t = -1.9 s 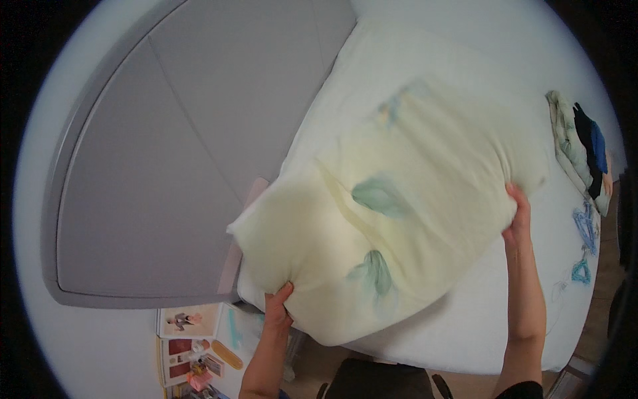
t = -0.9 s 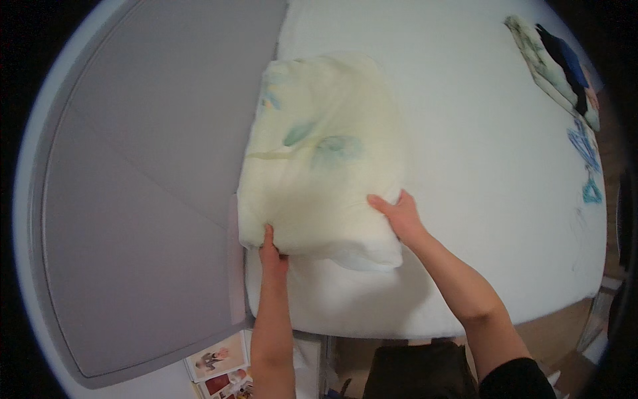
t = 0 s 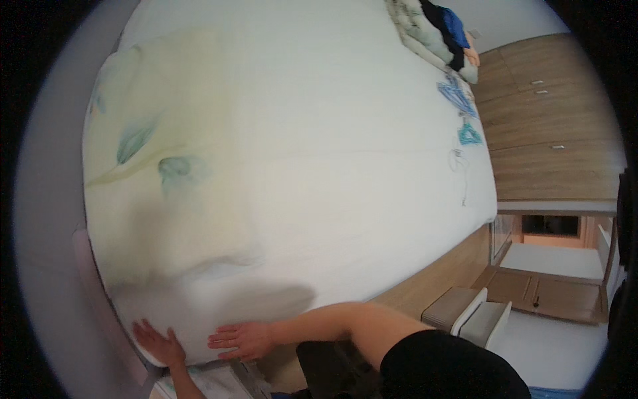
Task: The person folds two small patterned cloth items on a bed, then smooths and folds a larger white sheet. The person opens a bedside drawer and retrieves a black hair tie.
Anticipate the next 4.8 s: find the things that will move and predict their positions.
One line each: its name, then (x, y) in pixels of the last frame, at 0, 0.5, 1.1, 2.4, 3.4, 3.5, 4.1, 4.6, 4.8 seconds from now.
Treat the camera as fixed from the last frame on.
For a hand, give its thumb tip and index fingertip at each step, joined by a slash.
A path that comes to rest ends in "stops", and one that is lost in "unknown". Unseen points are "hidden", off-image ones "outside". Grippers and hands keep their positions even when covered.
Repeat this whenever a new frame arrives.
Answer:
left hand: (164, 328)/(140, 319) (154, 332)/(133, 324) (303, 297)/(289, 272) (381, 397)/(367, 391) (342, 365)/(323, 368) (348, 326)/(333, 330) (389, 336)/(384, 324) (371, 317)/(363, 318) (376, 314)/(373, 327)
right hand: (244, 355)/(221, 354) (423, 298)/(434, 299) (380, 198)/(382, 175) (344, 321)/(335, 315) (213, 328)/(202, 317) (224, 339)/(216, 333) (261, 350)/(248, 353) (260, 336)/(243, 342) (264, 339)/(245, 346)

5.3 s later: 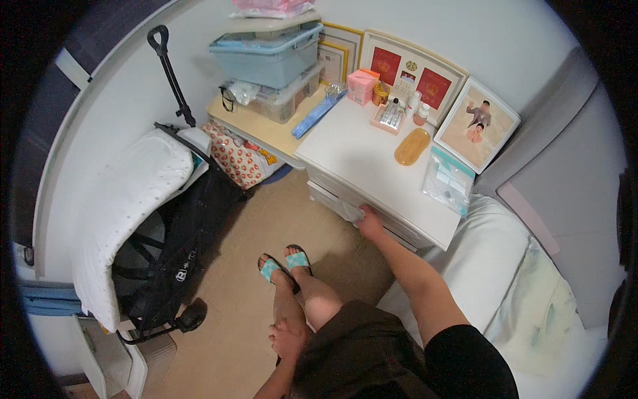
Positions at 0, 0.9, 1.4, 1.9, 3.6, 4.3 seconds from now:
white-fronted wooden drawer: (361, 207) (346, 236) (336, 245) stops
pink and blue card pack: hidden (367, 243) (367, 243) (367, 245) (396, 183) (396, 183)
gray and white stacked power banks: hidden (338, 240) (338, 240) (338, 240) (338, 220) (426, 151)
left hand: (301, 331)/(282, 320) (304, 330)/(284, 321) (304, 330)/(284, 322) (298, 332)/(278, 323) (359, 303)/(357, 287) (357, 303)/(355, 286)
right hand: (356, 222)/(363, 205) (315, 267)/(331, 256) (299, 283)/(318, 268) (365, 252)/(386, 241) (340, 239)/(354, 207) (426, 167)/(436, 143)

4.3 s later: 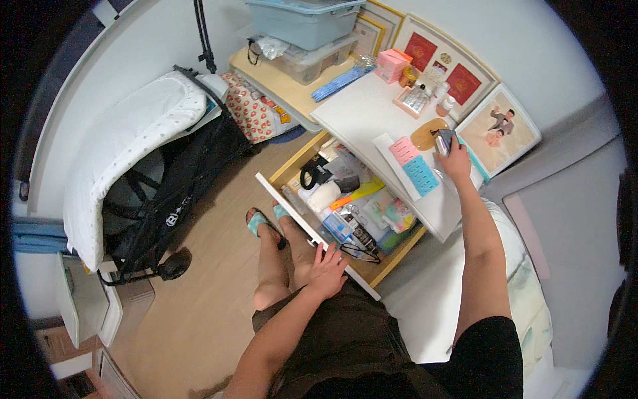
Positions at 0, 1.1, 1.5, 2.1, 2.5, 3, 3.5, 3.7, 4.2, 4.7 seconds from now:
white rolled cloth: (324, 196) (383, 112) (402, 122) stops
black hair tie: (310, 176) (310, 176) (310, 176) (296, 203) (313, 237) (371, 111) stops
left hand: (344, 277)/(346, 259) (348, 279)/(352, 260) (349, 278)/(351, 261) (305, 229)/(286, 199) (303, 246)/(293, 251) (222, 258)/(223, 274) (242, 267)/(235, 260) (246, 271)/(240, 264) (253, 275)/(248, 268) (256, 278)/(253, 273)
right hand: (440, 157)/(454, 137) (385, 129)/(393, 106) (339, 164)/(338, 161) (314, 216)/(308, 209) (331, 234)/(330, 226) (377, 121)/(375, 116) (322, 196)/(320, 191) (304, 190)/(301, 183) (294, 201)/(297, 194) (289, 201)/(290, 196)

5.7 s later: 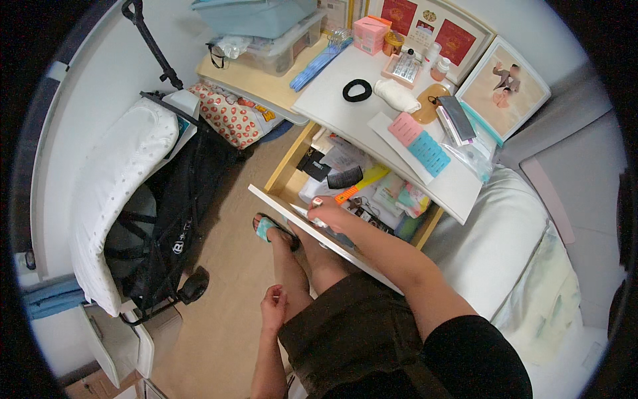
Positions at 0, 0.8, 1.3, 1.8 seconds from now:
white and blue ointment tube: (311, 213) (454, 177) stops
right hand: (309, 217)/(308, 211) (462, 173)/(469, 171) (394, 195)/(394, 185) (356, 170)/(356, 166)

